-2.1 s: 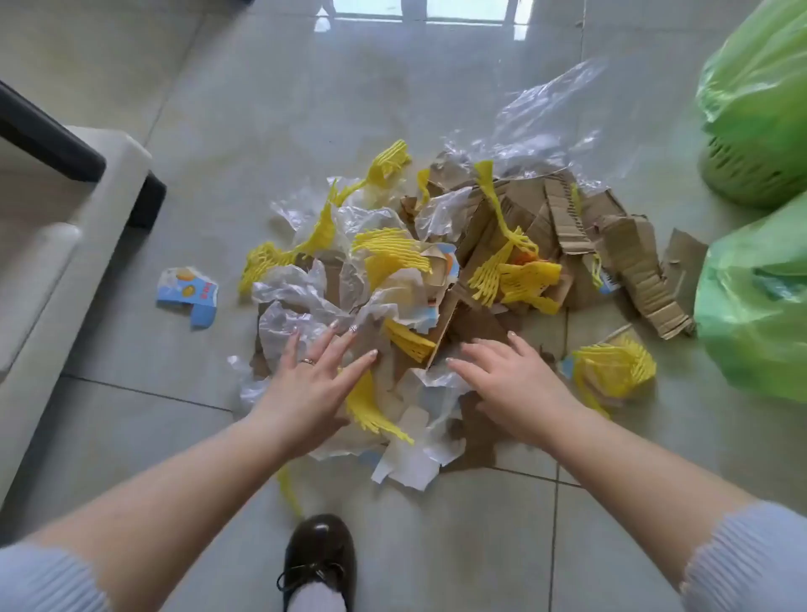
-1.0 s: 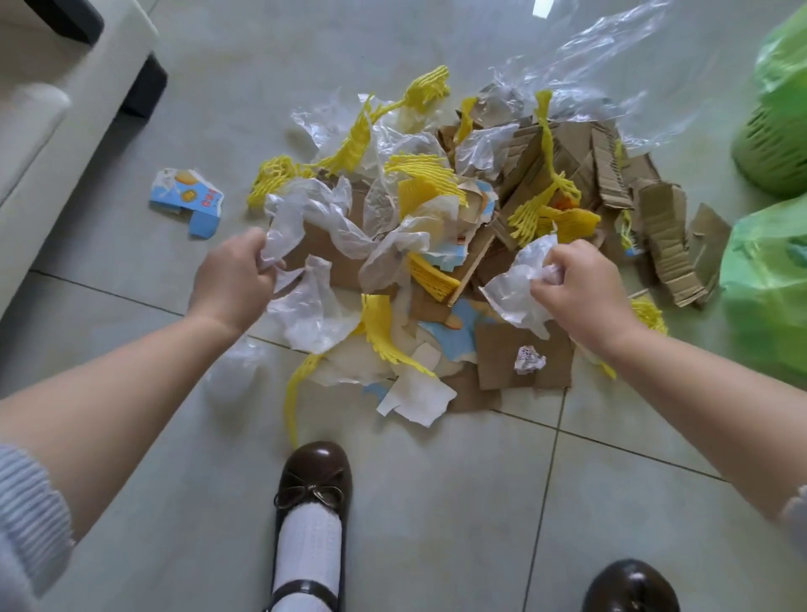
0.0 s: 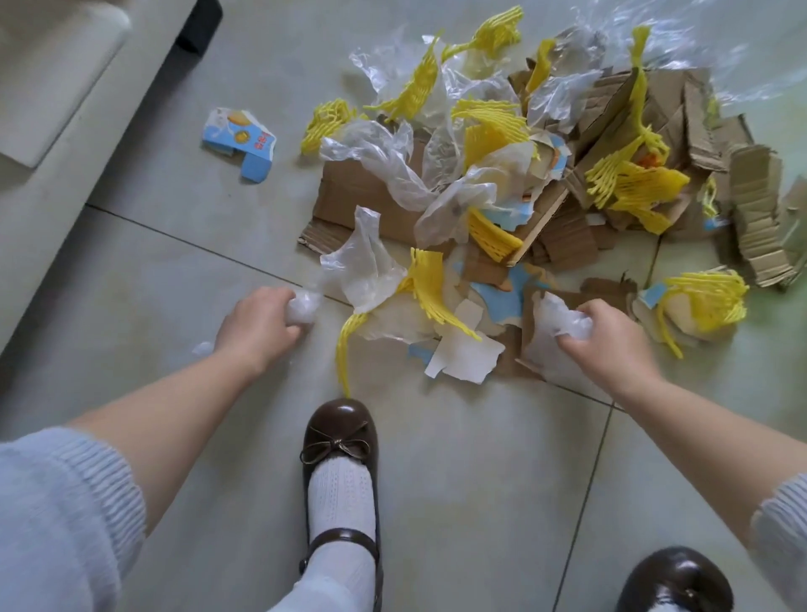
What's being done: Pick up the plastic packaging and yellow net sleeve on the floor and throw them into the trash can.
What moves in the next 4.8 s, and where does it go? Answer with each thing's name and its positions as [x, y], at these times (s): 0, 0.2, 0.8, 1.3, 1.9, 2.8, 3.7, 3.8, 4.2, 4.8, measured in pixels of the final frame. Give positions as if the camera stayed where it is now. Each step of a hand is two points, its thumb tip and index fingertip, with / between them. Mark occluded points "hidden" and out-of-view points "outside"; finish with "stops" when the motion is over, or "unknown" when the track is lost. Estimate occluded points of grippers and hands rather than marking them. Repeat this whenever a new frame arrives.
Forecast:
white plastic scrap: [555, 331] [518, 291] [414, 332] [503, 263] hidden hidden hidden hidden hidden hidden
small crumpled plastic scrap: [300, 307] [307, 285] hidden hidden hidden hidden hidden hidden hidden hidden
translucent plastic piece: [366, 262] [366, 262] [362, 253] [413, 155] outside outside hidden hidden hidden hidden
yellow net sleeve with tail: [430, 285] [430, 285] [413, 273] [476, 180] outside outside hidden hidden hidden hidden
long crumpled plastic wrapper: [378, 154] [378, 154] [378, 154] [378, 154] [378, 154] [378, 154] [378, 154] [378, 154] [378, 154] [400, 178]
left hand: [300, 322]/[289, 310] [321, 286]/[295, 297] [365, 297]/[370, 277] [409, 194]/[396, 154] unknown
right hand: [562, 333]/[575, 317] [529, 294]/[551, 287] [432, 309]/[425, 297] [520, 243]/[531, 238] outside outside unknown

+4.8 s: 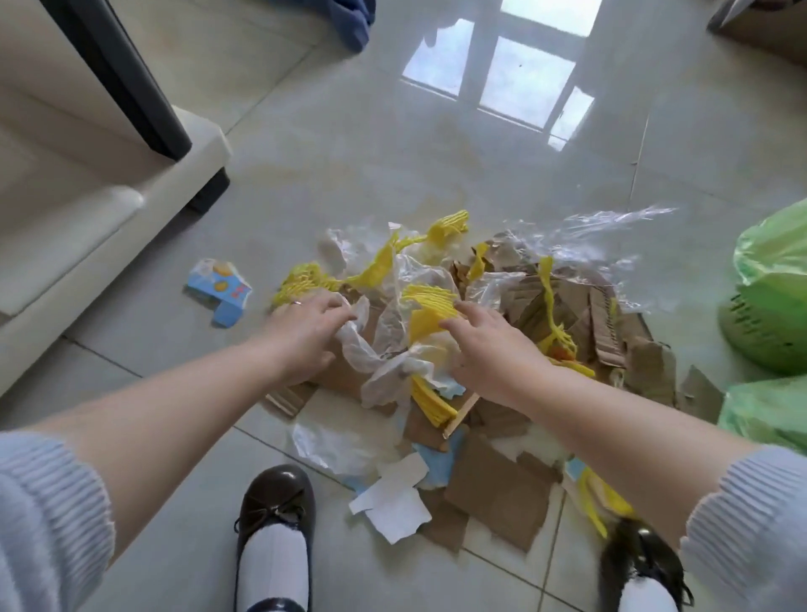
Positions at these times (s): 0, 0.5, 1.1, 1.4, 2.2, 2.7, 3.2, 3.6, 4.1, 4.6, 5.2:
clear plastic wrapper: [410, 284] [410, 284] [410, 284] [395, 313] [380, 277] [360, 284] [378, 269] [389, 260] [412, 194] outside outside
wide yellow net sleeve: [429, 309] [429, 309] [429, 309] [429, 309] [429, 309] [429, 309] [390, 331] [395, 309] [536, 243] outside outside
twisted yellow net sleeve: [377, 268] [377, 268] [377, 268] [377, 268] [377, 268] [377, 268] [377, 268] [400, 242] [441, 163] hidden outside
small clear plastic scrap: [353, 246] [353, 246] [353, 246] [353, 246] [353, 246] [353, 246] [353, 246] [403, 226] hidden hidden [400, 221]
left hand: [333, 348]/[358, 306] [348, 352]/[340, 340] [363, 293]/[374, 265] [382, 289]/[433, 262] [348, 279]/[334, 290] [366, 271]/[337, 284] [382, 270]/[367, 226] [379, 257]/[365, 257] [388, 187]/[394, 153] outside outside
right hand: [451, 361]/[440, 315] [425, 359]/[430, 356] [465, 282]/[489, 290] [492, 302]/[484, 272] [465, 283]/[484, 289] [422, 352]/[390, 298] [419, 329]/[402, 320] [403, 324]/[411, 317] [530, 249]/[554, 243] outside outside

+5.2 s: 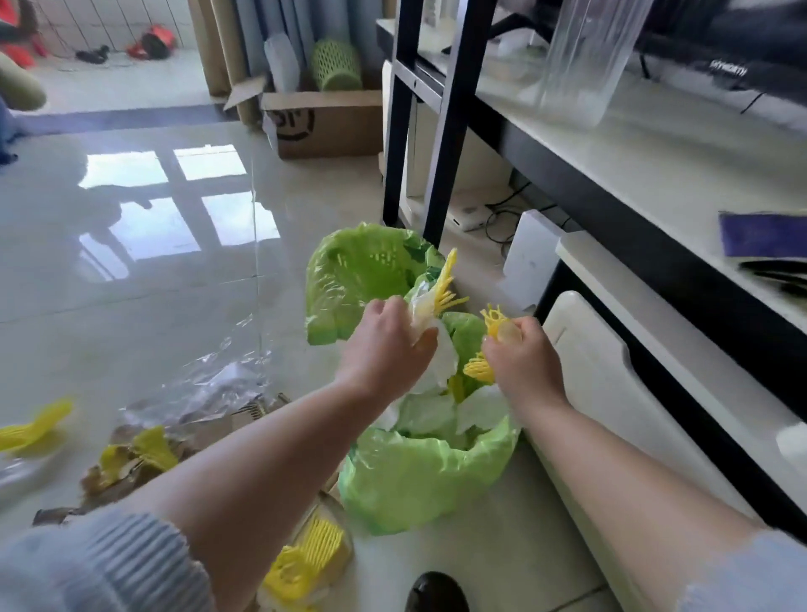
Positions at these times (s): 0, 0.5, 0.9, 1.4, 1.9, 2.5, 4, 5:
clear plastic wrapper: [429, 334] [436, 363] [442, 383] [406, 390] [406, 390] [406, 390] [406, 390] hidden
twisted yellow net sleeve: [444, 285] [443, 334] [448, 349] stops
frayed yellow net sleeve: [304, 562] [304, 562] [304, 562] [304, 562] [304, 562] [291, 595] [302, 477] [342, 419]
long yellow net sleeve bunch: [199, 506] [199, 506] [199, 506] [199, 506] [199, 506] [216, 515] [183, 504] [225, 433]
left hand: [432, 323]/[410, 323] [418, 372]/[412, 361] [432, 407]/[425, 364] [233, 416]/[237, 402] [83, 600]/[104, 569] [191, 546]/[229, 494] [184, 523]/[205, 477] [283, 432]/[258, 420]
right hand: [488, 337]/[498, 334] [445, 373]/[458, 362] [437, 403]/[450, 379] [278, 458]/[269, 422] [274, 609]/[250, 545] outside/[269, 604] [281, 483]/[293, 459] [326, 401]/[338, 401]

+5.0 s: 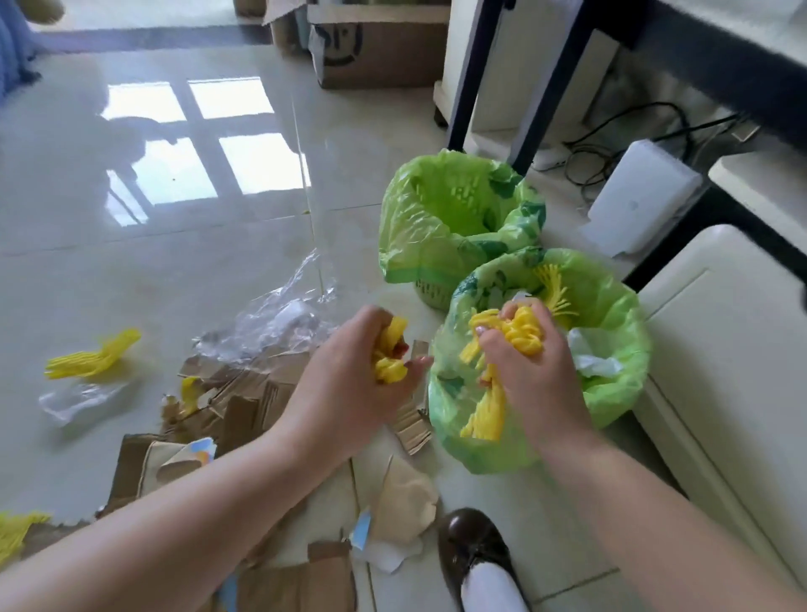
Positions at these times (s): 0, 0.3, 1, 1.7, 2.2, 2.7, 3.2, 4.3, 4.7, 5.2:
curled yellow net sleeve: [93, 358] [93, 358] [93, 358] [93, 358] [93, 358] [93, 358] [93, 358] [93, 358] [93, 358] [126, 368]
bunched yellow net sleeve: [15, 533] [15, 533] [15, 533] [15, 533] [15, 533] [15, 533] [15, 533] outside [23, 461] [105, 424]
frayed yellow net sleeve: [504, 347] [583, 307] [566, 339] [531, 397] hidden hidden hidden hidden hidden hidden
long yellow net sleeve bunch: [391, 352] [563, 294] [562, 310] [485, 365] hidden hidden hidden hidden hidden hidden
folded yellow net sleeve: [175, 591] [175, 591] [175, 591] [175, 591] [175, 591] [184, 597] [95, 537] outside [16, 434] [105, 412]
small yellow net scrap: [190, 394] [190, 394] [190, 394] [190, 394] [190, 394] [190, 394] [190, 394] [99, 406] [94, 364] [115, 357]
small clear plastic scrap: [78, 400] [78, 400] [78, 400] [78, 400] [78, 400] [78, 400] [78, 400] [78, 400] [78, 400] [62, 415]
left hand: [432, 359]/[403, 344] [537, 325]/[555, 263] [561, 343]/[571, 273] [294, 474]/[314, 440] outside/[71, 581] [146, 611]/[184, 564] [65, 558]/[93, 533] outside [16, 433]/[13, 430] [98, 416]/[94, 401]
right hand: [480, 327]/[496, 327] [569, 313]/[581, 281] [557, 350]/[568, 313] [337, 496]/[321, 460] [147, 578]/[141, 553] [171, 505]/[141, 481] [125, 479]/[113, 445] [83, 413]/[109, 401] [103, 369]/[84, 353] [145, 360]/[132, 348]

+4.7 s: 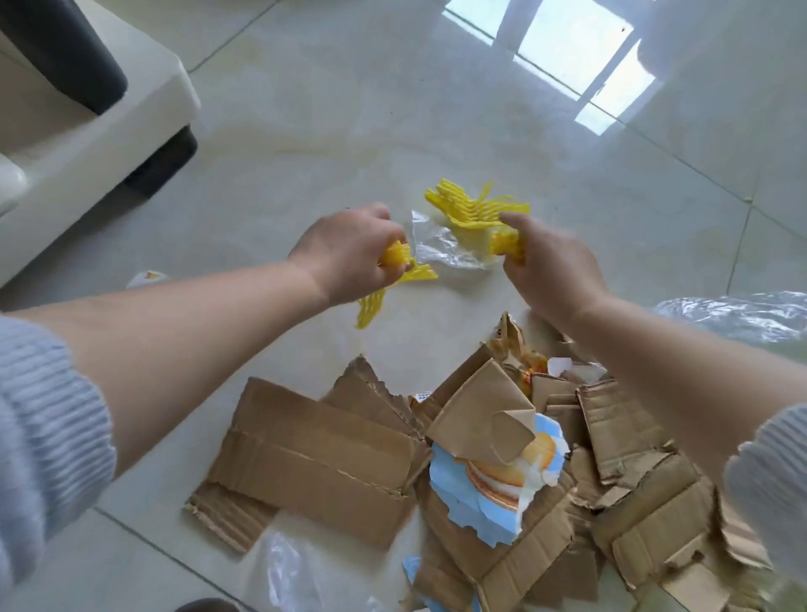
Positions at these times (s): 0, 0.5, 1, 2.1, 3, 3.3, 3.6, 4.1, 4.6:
curled yellow net sleeve: [475, 208] [473, 239] [502, 287] outside outside outside outside outside hidden
bunched yellow net sleeve: [385, 288] [430, 287] [402, 328] outside outside hidden hidden hidden hidden
folded yellow net sleeve: [396, 255] [438, 276] [422, 285] outside outside hidden hidden hidden hidden
small yellow net scrap: [507, 242] [479, 222] hidden hidden hidden hidden hidden hidden hidden
large clear plastic bag: [738, 315] [738, 315] [738, 315] [738, 315] [738, 315] [738, 315] [738, 315] outside hidden
small clear plastic scrap: [444, 244] [443, 265] [442, 294] outside outside outside outside outside hidden
left hand: [406, 260]/[395, 247] [436, 279]/[438, 257] [431, 289]/[410, 300] outside outside outside [674, 417]/[714, 331] outside unknown
right hand: [510, 255]/[499, 215] [502, 250]/[495, 224] [506, 303]/[527, 301] outside outside outside outside outside unknown

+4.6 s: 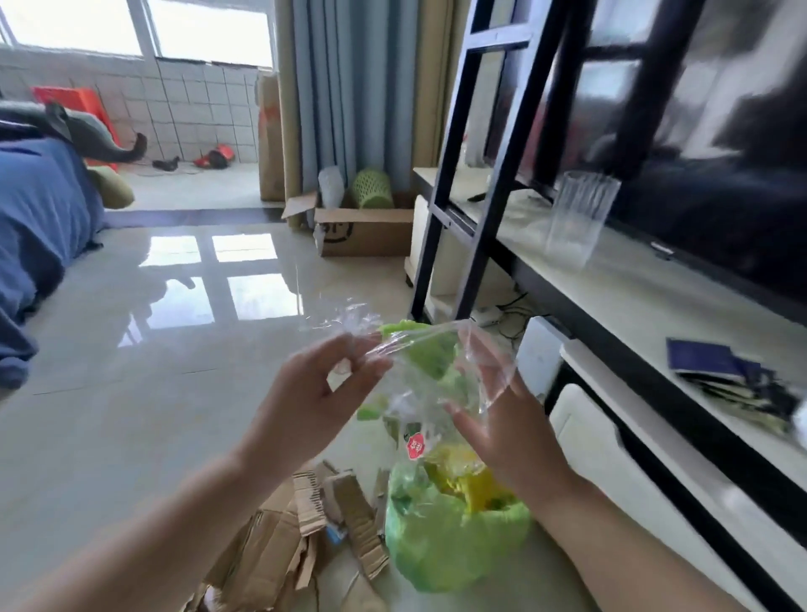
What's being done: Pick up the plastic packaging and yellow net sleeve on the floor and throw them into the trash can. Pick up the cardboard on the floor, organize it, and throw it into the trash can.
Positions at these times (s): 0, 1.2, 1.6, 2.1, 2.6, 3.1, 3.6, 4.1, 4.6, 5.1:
large clear plastic bag: [422, 372] [475, 437] [474, 447] stops
large folded cardboard piece: [258, 555] [258, 555] [258, 555] [258, 555] [258, 555] [272, 531] [276, 532] [270, 537] [271, 525] [269, 525]
corrugated cardboard strip: [309, 502] [309, 502] [309, 502] [309, 502] [309, 502] [309, 518] [334, 479] [350, 540] [367, 504] [340, 507]
long creased cardboard strip: [359, 524] [359, 524] [359, 524] [359, 524] [359, 524] [359, 524] [354, 536] [347, 490] [371, 465] [332, 467]
left hand: [386, 363]/[387, 352] [467, 498]/[471, 460] [466, 483]/[465, 483] [318, 512]/[329, 482] [256, 568]/[238, 523] [293, 561]/[276, 535] [259, 519]/[249, 515] [235, 544]/[224, 526] [240, 523]/[243, 516] [239, 511]/[238, 506]
right hand: [439, 403]/[460, 328] [486, 489]/[471, 445] [485, 484]/[477, 472] [402, 501]/[387, 492] [311, 520]/[327, 497] [303, 512]/[326, 493] [335, 472]/[335, 477] [351, 536]/[361, 532] [368, 502]/[369, 504] [341, 501]/[351, 502]

